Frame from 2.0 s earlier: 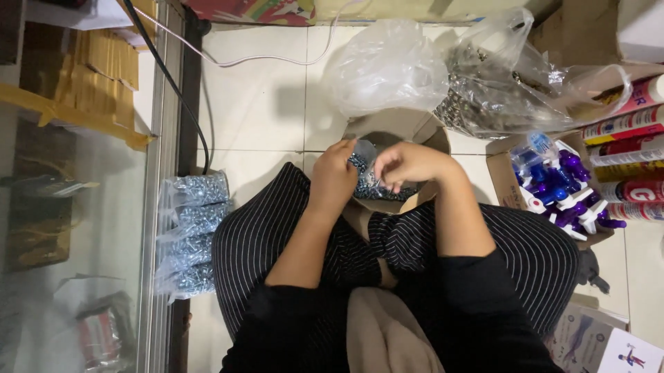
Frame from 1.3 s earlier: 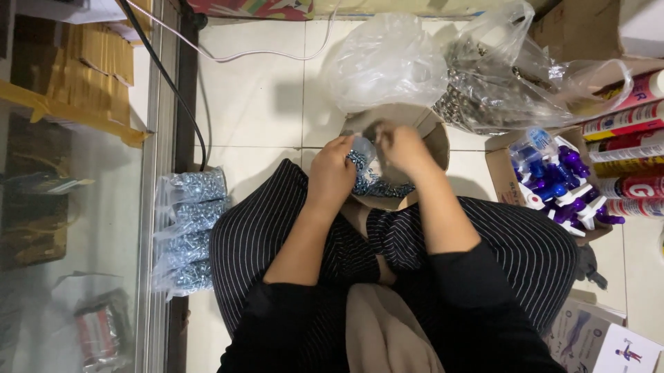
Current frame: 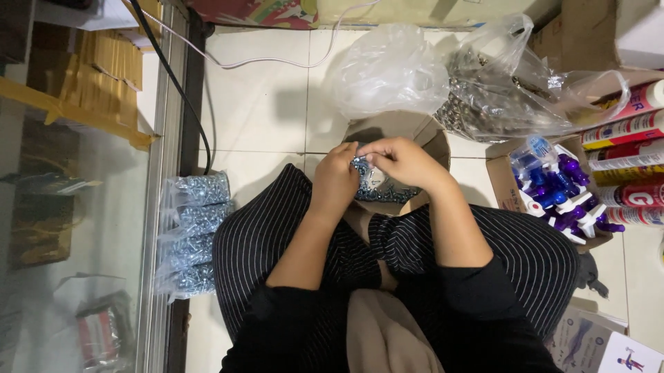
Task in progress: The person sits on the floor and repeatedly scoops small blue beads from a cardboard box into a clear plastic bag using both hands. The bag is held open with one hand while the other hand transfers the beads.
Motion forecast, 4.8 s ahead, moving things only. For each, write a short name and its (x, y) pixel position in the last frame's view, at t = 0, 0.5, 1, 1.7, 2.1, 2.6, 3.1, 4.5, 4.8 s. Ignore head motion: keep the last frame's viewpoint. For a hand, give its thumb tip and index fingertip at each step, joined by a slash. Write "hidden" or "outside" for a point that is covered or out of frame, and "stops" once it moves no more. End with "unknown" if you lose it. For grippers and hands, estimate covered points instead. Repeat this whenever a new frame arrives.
right hand: (369, 159)/(357, 156) (366, 146)/(360, 136) (378, 194)/(379, 190) (376, 193)/(373, 188) (369, 157)/(366, 148) (365, 151)/(367, 142) (366, 155)/(366, 144) (368, 153)/(362, 141) (374, 199)/(377, 197)

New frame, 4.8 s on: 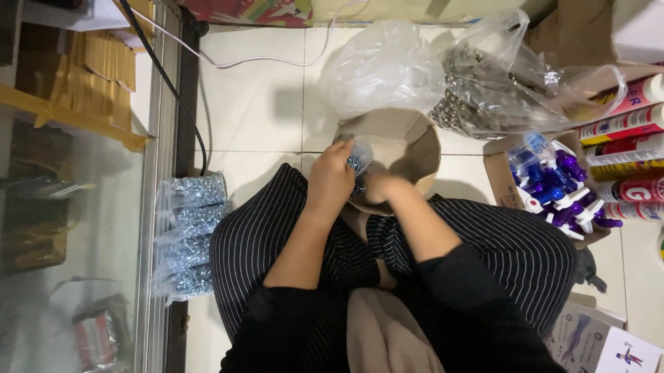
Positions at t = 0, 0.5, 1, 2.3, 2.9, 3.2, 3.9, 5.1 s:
right hand: (371, 197)/(374, 195) (369, 195)/(363, 180) (373, 156)/(366, 148) (380, 177)/(365, 167) (387, 125)/(376, 129) (362, 204)/(364, 202) (364, 201)/(363, 197) (361, 199)/(363, 188)

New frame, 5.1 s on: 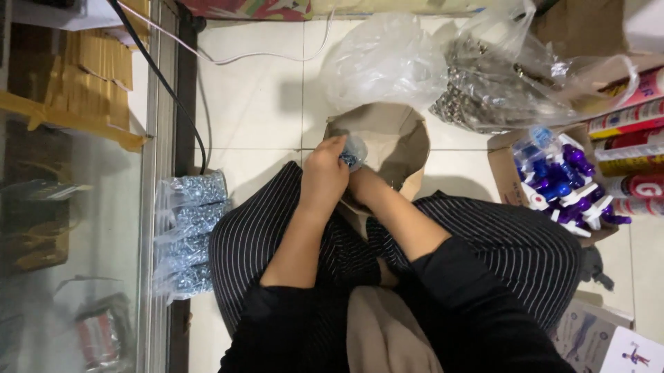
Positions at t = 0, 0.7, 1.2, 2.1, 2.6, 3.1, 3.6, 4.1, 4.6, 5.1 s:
right hand: (362, 195)/(364, 184) (381, 166)/(383, 171) (352, 195)/(355, 191) (360, 182)/(359, 182) (344, 142)/(337, 136) (366, 120)/(358, 114) (369, 185)/(373, 185) (366, 182)/(353, 176) (349, 157)/(346, 120) (370, 174)/(375, 171)

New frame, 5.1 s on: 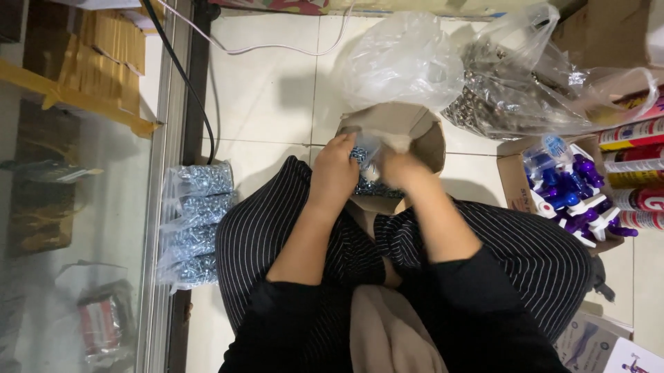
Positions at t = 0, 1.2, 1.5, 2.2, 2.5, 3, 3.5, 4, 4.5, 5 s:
right hand: (381, 174)/(386, 171) (371, 146)/(365, 146) (387, 146)/(377, 149) (357, 200)/(356, 195) (359, 204)/(358, 194) (368, 154)/(355, 145) (350, 202)/(348, 198) (363, 193)/(370, 185) (364, 145)/(354, 132) (373, 131)/(364, 129)

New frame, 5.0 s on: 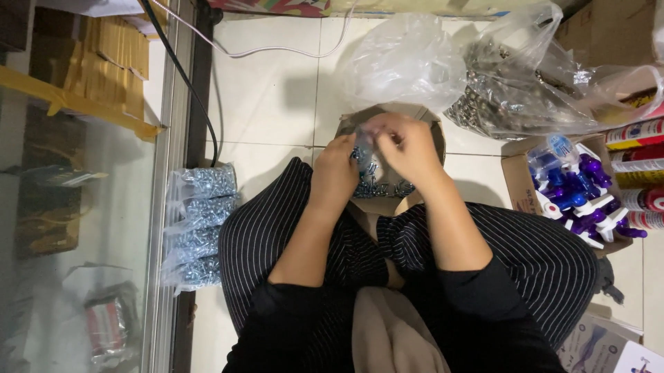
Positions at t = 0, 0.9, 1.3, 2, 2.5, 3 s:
right hand: (372, 130)/(363, 129) (370, 196)/(369, 191) (378, 158)/(366, 156) (371, 190)/(369, 172) (370, 201)/(369, 190) (372, 155)/(362, 145)

